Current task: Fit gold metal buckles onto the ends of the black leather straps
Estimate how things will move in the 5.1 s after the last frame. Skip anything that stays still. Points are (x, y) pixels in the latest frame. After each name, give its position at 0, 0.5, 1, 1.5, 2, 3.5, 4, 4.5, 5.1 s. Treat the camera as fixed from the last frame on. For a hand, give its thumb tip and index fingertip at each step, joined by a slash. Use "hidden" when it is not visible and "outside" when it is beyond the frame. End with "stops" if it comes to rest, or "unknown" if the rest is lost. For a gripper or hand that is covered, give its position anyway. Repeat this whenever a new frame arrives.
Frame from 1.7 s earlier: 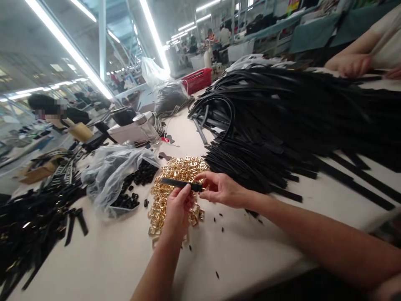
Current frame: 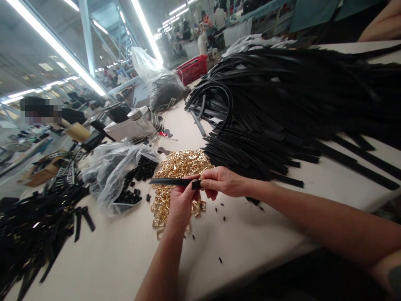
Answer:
black leather strap: (176, 181) (175, 178) (179, 168) (193, 154) (195, 156) (195, 168) (189, 167) (186, 168) (178, 184)
small black keeper loop: hidden hidden hidden (137, 199) (151, 180) hidden hidden (196, 173) (190, 182)
left hand: (197, 182)/(197, 177) (195, 178)/(194, 180) (187, 177)/(190, 172) (139, 193)/(138, 194) (153, 180)/(147, 180) unknown
right hand: (197, 184)/(203, 190) (197, 185)/(199, 183) (197, 188)/(198, 190) (204, 173)/(204, 174) (204, 176)/(202, 177) (198, 185)/(199, 182) (204, 188)/(191, 171) (204, 179)/(197, 165) (204, 185)/(198, 180)

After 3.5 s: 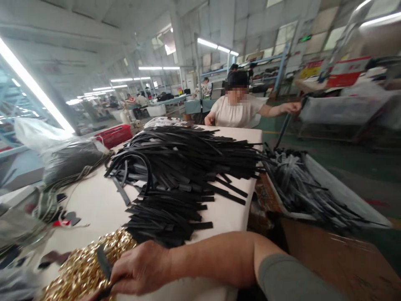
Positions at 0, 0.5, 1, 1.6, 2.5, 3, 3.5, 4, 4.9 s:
black leather strap: (105, 266) (90, 274) (82, 281) outside (76, 292) outside hidden hidden hidden
small black keeper loop: hidden hidden (100, 279) outside (103, 289) (102, 295) hidden hidden hidden
right hand: (109, 296)/(114, 287) (115, 298)/(95, 277) (112, 282)/(102, 263) (116, 290)/(107, 287) (116, 287)/(120, 284) (108, 287)/(115, 270) (128, 232)/(129, 231) (137, 252)/(146, 237) (117, 260)/(114, 264)

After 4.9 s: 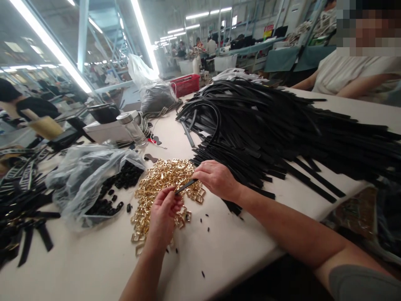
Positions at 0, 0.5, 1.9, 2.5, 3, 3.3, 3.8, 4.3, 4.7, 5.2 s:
black leather strap: (189, 184) (192, 188) (197, 184) (193, 195) (191, 195) (194, 189) (192, 189) (194, 188) (194, 192) (188, 196)
small black keeper loop: hidden hidden hidden hidden hidden hidden (120, 201) (178, 190) (183, 192) (184, 193)
left hand: (173, 192)/(173, 189) (178, 194)/(176, 191) (195, 208)/(194, 213) (183, 198)/(184, 205) (182, 196)/(184, 203) (129, 193)/(128, 195) (123, 200)/(120, 201) (176, 191)/(173, 192) (180, 193)/(177, 193) (191, 199)/(188, 194)
right hand: (196, 178)/(193, 179) (190, 195)/(189, 187) (198, 185)/(199, 185) (189, 201)/(186, 194) (190, 195)/(193, 197) (191, 191)/(197, 192) (189, 192)/(194, 192) (190, 189)/(191, 189) (189, 193)/(193, 193) (186, 198)/(181, 181)

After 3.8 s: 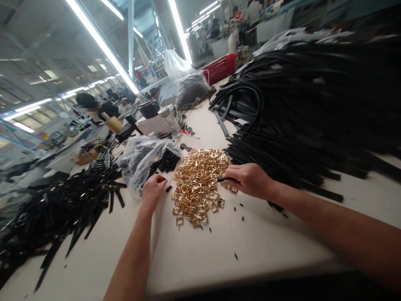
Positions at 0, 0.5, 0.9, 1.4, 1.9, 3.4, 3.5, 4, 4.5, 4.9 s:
black leather strap: (227, 178) (228, 177) (229, 181) (223, 183) (226, 180) (234, 160) (233, 162) (230, 168) (227, 173) (231, 178)
small black keeper loop: (164, 181) (212, 177) (218, 179) (218, 180) (219, 181) hidden hidden hidden hidden hidden
gold metal buckle: hidden hidden hidden hidden hidden hidden (226, 168) (216, 166) (216, 173) (221, 180)
left hand: (165, 181)/(164, 181) (211, 177)/(208, 179) (215, 179)/(211, 179) (225, 186)/(223, 182) (214, 182)/(211, 181) (233, 172)/(230, 170) (229, 169)/(224, 168) (217, 164)/(211, 164) (215, 170)/(212, 166) (221, 180)/(216, 175)
right hand: (224, 180)/(229, 181) (225, 177)/(225, 177) (224, 181)/(228, 182) (221, 185)/(216, 169) (226, 180)/(230, 179) (235, 161)/(235, 161) (234, 162)/(234, 163) (231, 170)/(228, 170) (228, 176)/(225, 177) (228, 184)/(225, 185)

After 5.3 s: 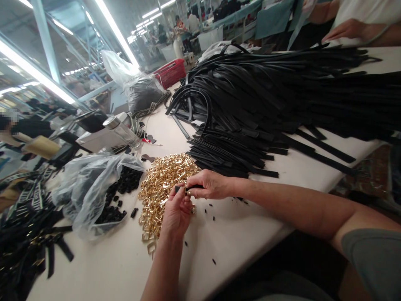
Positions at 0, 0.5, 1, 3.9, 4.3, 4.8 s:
black leather strap: (190, 187) (189, 186) (183, 186) (189, 192) (182, 178) (172, 163)
gold metal buckle: (186, 191) (186, 191) hidden hidden (182, 186) (183, 182)
left hand: (183, 187)/(180, 185) (184, 191)/(181, 187) (174, 185)/(168, 190) (194, 190)/(188, 186) (182, 188)/(180, 188) (189, 188)/(190, 187)
right hand: (190, 193)/(192, 196) (188, 190)/(194, 194) (194, 186)/(196, 189) (187, 184)/(191, 180) (184, 197)/(184, 190) (183, 187)/(180, 188)

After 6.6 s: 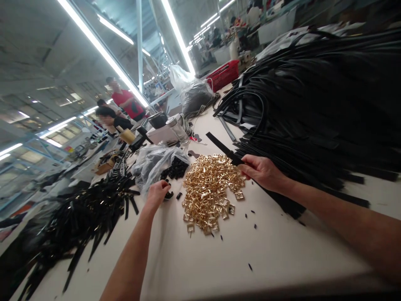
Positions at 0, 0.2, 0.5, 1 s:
black leather strap: (225, 150) (223, 152) (221, 157) (219, 161)
small black keeper loop: (234, 157) (233, 159) (228, 164) (227, 169)
gold metal buckle: (240, 165) (239, 167) (235, 171) (234, 177)
small black keeper loop: (167, 183) (168, 183) (182, 178) (222, 176)
left hand: (170, 188)/(170, 189) (169, 187)/(169, 185) (181, 177)/(178, 178) (221, 178)/(216, 178)
right hand: (237, 168)/(242, 172) (236, 168)/(242, 173) (234, 174)/(238, 178) (232, 178)/(235, 183)

